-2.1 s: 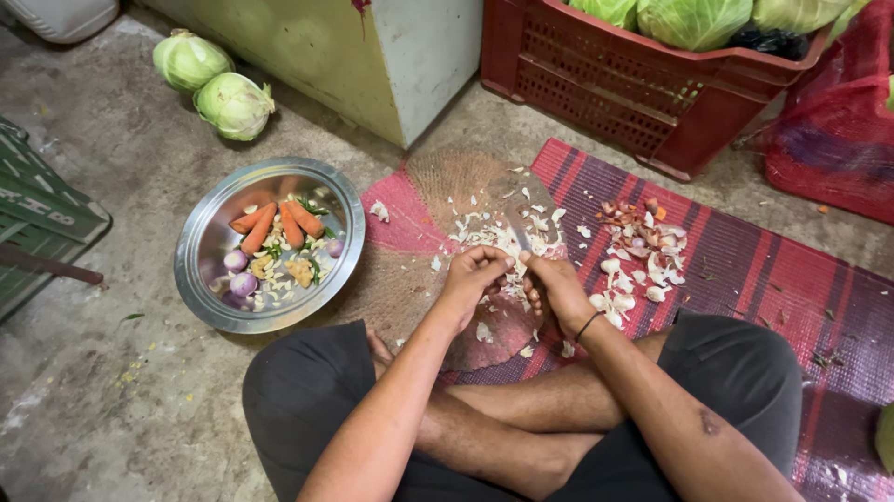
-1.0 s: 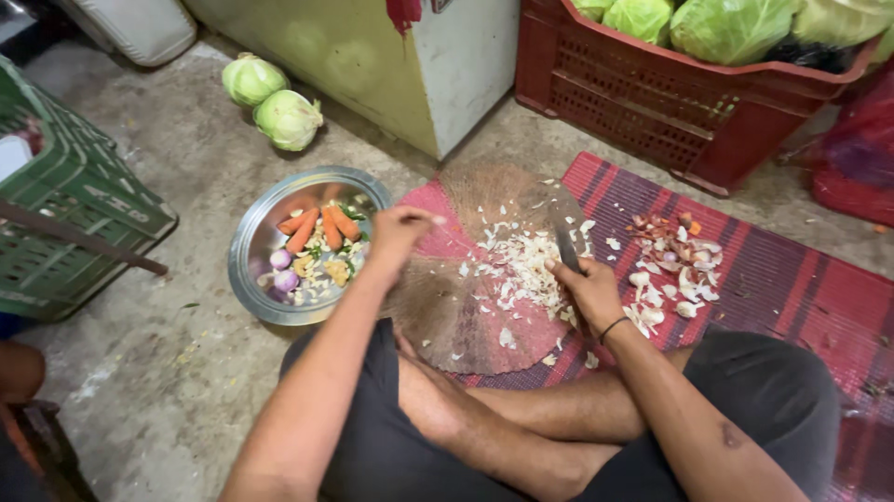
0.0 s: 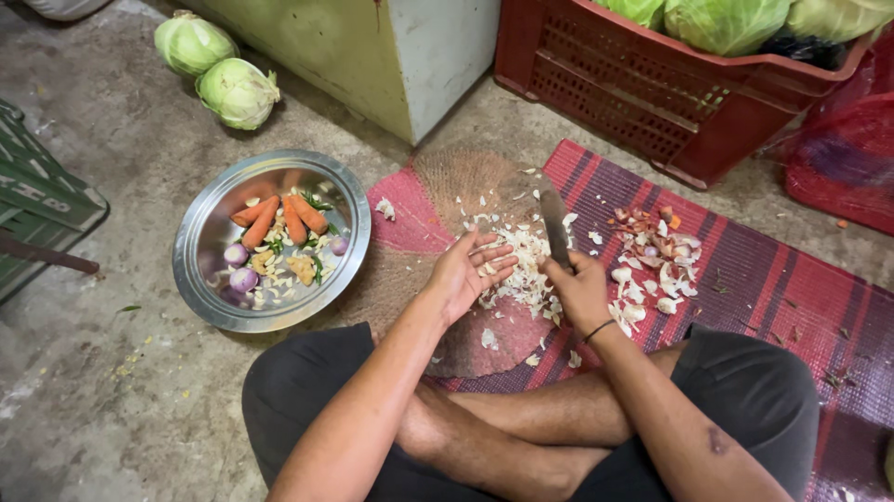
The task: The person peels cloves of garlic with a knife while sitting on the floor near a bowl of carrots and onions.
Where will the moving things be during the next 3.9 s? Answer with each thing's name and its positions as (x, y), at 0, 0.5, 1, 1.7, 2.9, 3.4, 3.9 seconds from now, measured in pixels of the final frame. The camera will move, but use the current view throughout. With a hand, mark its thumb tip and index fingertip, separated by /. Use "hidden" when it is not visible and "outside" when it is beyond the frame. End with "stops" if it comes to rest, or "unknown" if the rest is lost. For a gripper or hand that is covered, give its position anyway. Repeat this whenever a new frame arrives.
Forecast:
kitchen knife: (557, 240) (524, 263) (546, 246) (540, 252) (530, 249) stops
small garlic clove: (487, 268) (504, 284) (530, 265) (537, 253) (533, 263) stops
left hand: (472, 230)/(496, 238) (479, 225)/(500, 243) (501, 260)/(514, 247) (501, 247)/(509, 243) (516, 258)/(525, 257) stops
right hand: (543, 262)/(544, 269) (513, 285)/(521, 283) (530, 268)/(531, 269) (540, 253)/(533, 280) (536, 261)/(536, 290) stops

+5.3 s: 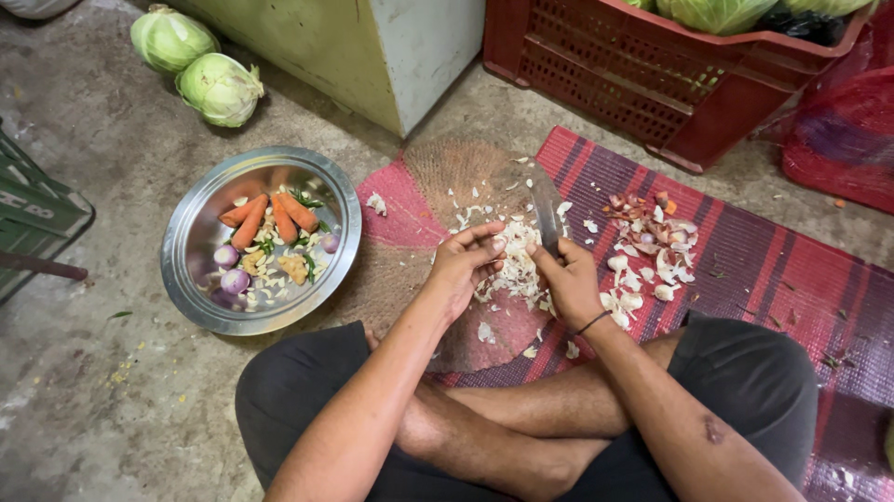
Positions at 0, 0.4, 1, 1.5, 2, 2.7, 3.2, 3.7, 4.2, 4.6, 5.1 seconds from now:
kitchen knife: (549, 230) (530, 236) (523, 246) (520, 244) (520, 240) (520, 243) (510, 249) (512, 249) (512, 249) (520, 250) (556, 231)
small garlic clove: (499, 241) (502, 243) (505, 244) (507, 246) (501, 241) (501, 244) (505, 250) (499, 251) (501, 256) (486, 253) (474, 245)
left hand: (497, 245)/(501, 228) (500, 246)/(505, 230) (503, 244)/(504, 232) (502, 246)/(505, 234) (500, 243)/(498, 222) (498, 244)/(500, 228) (499, 247)/(500, 237) (498, 248)/(502, 233) (495, 249)/(500, 236) (488, 246)/(492, 229) (477, 241)/(480, 222)
right hand: (532, 249)/(538, 263) (525, 258)/(526, 263) (524, 258)/(525, 263) (533, 260)/(529, 248) (527, 255)/(527, 249) (524, 259)/(525, 262) (521, 269)/(524, 267) (521, 268)/(523, 268) (521, 269)/(525, 272) (529, 263)/(530, 264) (556, 247)/(560, 253)

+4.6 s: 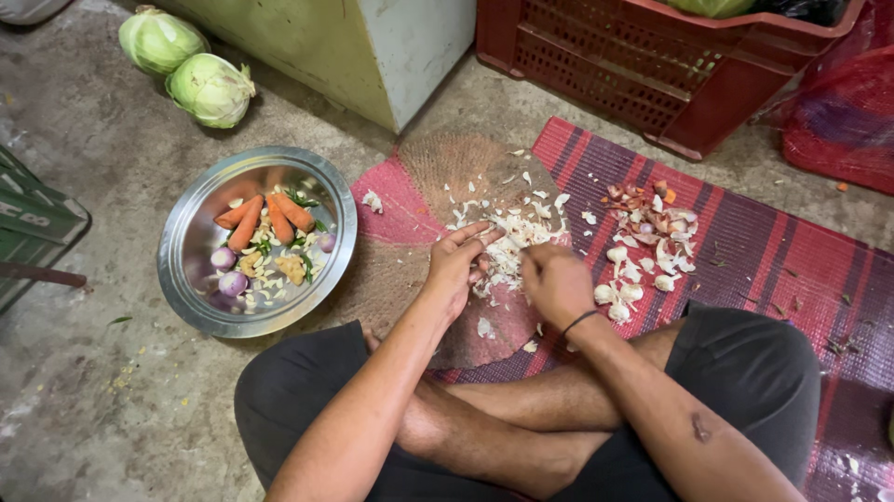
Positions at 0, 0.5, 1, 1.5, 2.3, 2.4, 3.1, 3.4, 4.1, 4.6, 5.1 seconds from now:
kitchen knife: (517, 244) (553, 224) (543, 229) (538, 231) (504, 245) (511, 240) (541, 222) (543, 222) (550, 230) (605, 213) (671, 187)
pale garlic clove: hidden hidden hidden hidden hidden (496, 256) (516, 244) (520, 235) (248, 193) stops
left hand: (484, 242)/(489, 224) (473, 237)/(476, 218) (290, 188)/(303, 179) (337, 177)/(347, 173) (466, 212)/(504, 220) (470, 210)/(507, 218) (516, 245)/(520, 230) (508, 237)/(514, 226) (301, 181)/(318, 189) (476, 243)/(481, 219) (536, 215)/(548, 197)
right hand: (526, 258)/(527, 258) (554, 240)/(558, 246) (545, 248)/(549, 250) (542, 248)/(544, 247) (501, 266)/(505, 262) (505, 260)/(505, 257) (529, 238)/(523, 244) (531, 237)/(524, 238) (532, 240)/(535, 245) (589, 216)/(585, 216) (653, 185)/(646, 187)

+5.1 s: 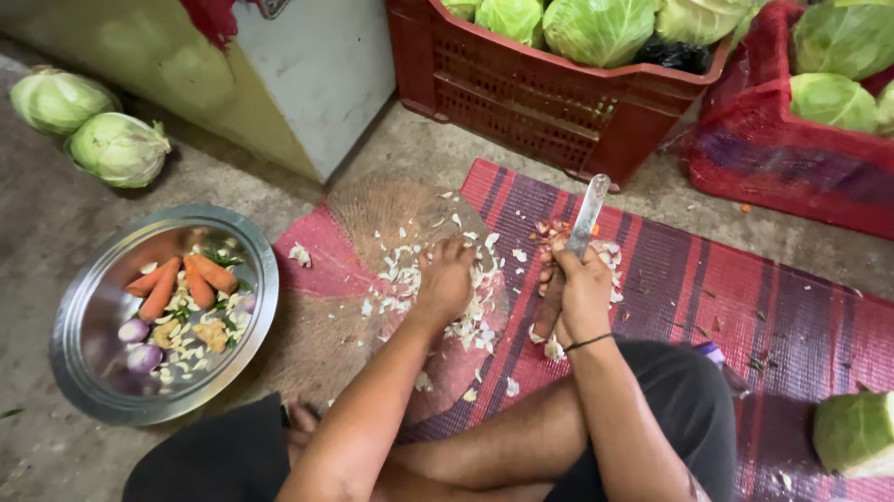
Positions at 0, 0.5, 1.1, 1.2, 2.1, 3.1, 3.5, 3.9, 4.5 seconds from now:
kitchen knife: (576, 247) (558, 245) (470, 285) (472, 283) (481, 275) (582, 236) (577, 231) (495, 261) (492, 265)
yellowish garlic bulb: hidden hidden hidden hidden hidden hidden (516, 295) (431, 267) (402, 270)
left hand: (461, 272)/(472, 252) (445, 264)/(444, 258) (388, 275)/(393, 269) (385, 276)/(393, 267) (440, 388)/(429, 287) (534, 361)/(546, 324) (517, 307)/(518, 287) (429, 275)/(432, 249) (410, 271)/(418, 271)
right hand: (559, 246)/(553, 247) (540, 249)/(536, 251) (467, 307)/(474, 311) (467, 306)/(474, 312) (475, 296)/(479, 288) (565, 240)/(565, 236) (560, 240)/(559, 237) (493, 276)/(490, 284) (489, 281)/(488, 288)

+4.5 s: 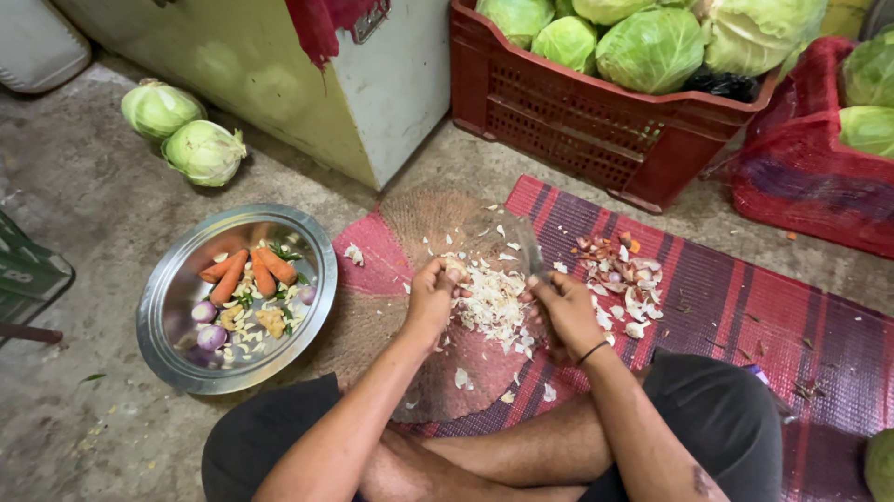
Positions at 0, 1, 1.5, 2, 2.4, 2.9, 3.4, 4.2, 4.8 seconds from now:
kitchen knife: (536, 268) (681, 235) (635, 243) (530, 283) (515, 289) (509, 288) (493, 287) (502, 287) (516, 285)
yellowish garlic bulb: (453, 266) (442, 337) (442, 337) (442, 337) (437, 325) (437, 326) (479, 311) (482, 306) (483, 292)
white garlic piece: hidden (593, 300) (528, 272) (438, 288) hidden hidden hidden hidden hidden
left hand: (457, 269)/(464, 270) (563, 312)/(586, 285) (527, 282)/(531, 280) (441, 296)/(447, 287) (437, 328)/(435, 318) (445, 325)/(427, 320) (483, 319)/(475, 304) (486, 308)/(486, 294) (466, 289)/(468, 283)
right hand: (533, 282)/(531, 289) (672, 237)/(661, 244) (627, 245)/(618, 252) (530, 302)/(529, 308) (517, 308)/(518, 317) (511, 309)/(513, 318) (490, 312)/(492, 316) (495, 310)/(496, 311) (503, 297)/(504, 299)

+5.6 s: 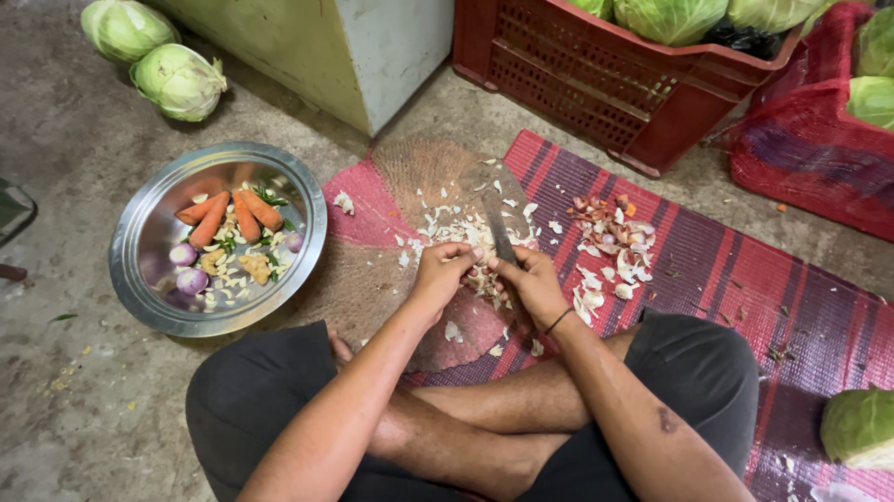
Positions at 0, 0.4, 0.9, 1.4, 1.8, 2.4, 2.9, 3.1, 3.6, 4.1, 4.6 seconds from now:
kitchen knife: (504, 247) (510, 245) (506, 247) (508, 245) (509, 257) (497, 265) (497, 267) (497, 256) (498, 248) (503, 247) (515, 237)
yellowish garlic bulb: (482, 255) (467, 254) (480, 254) (440, 245) (484, 260) (482, 261) (479, 262) (490, 256) (491, 257) (456, 251) (477, 252)
left hand: (478, 251)/(481, 256) (468, 247)/(472, 251) (482, 250)/(485, 260) (444, 238)/(431, 229) (482, 259)/(483, 250) (481, 259)/(486, 257) (480, 261)/(485, 260) (480, 257)/(484, 254) (479, 257)/(488, 254) (458, 239)/(462, 234) (478, 253)/(479, 238)
right hand: (491, 262)/(490, 267) (492, 265)/(491, 254) (491, 264)/(494, 260) (492, 263)/(493, 259) (497, 257)/(492, 263) (500, 254)/(494, 283) (497, 253)/(504, 290) (498, 251)/(507, 287) (500, 252)/(507, 286) (501, 251)/(505, 284) (500, 256)/(500, 248)

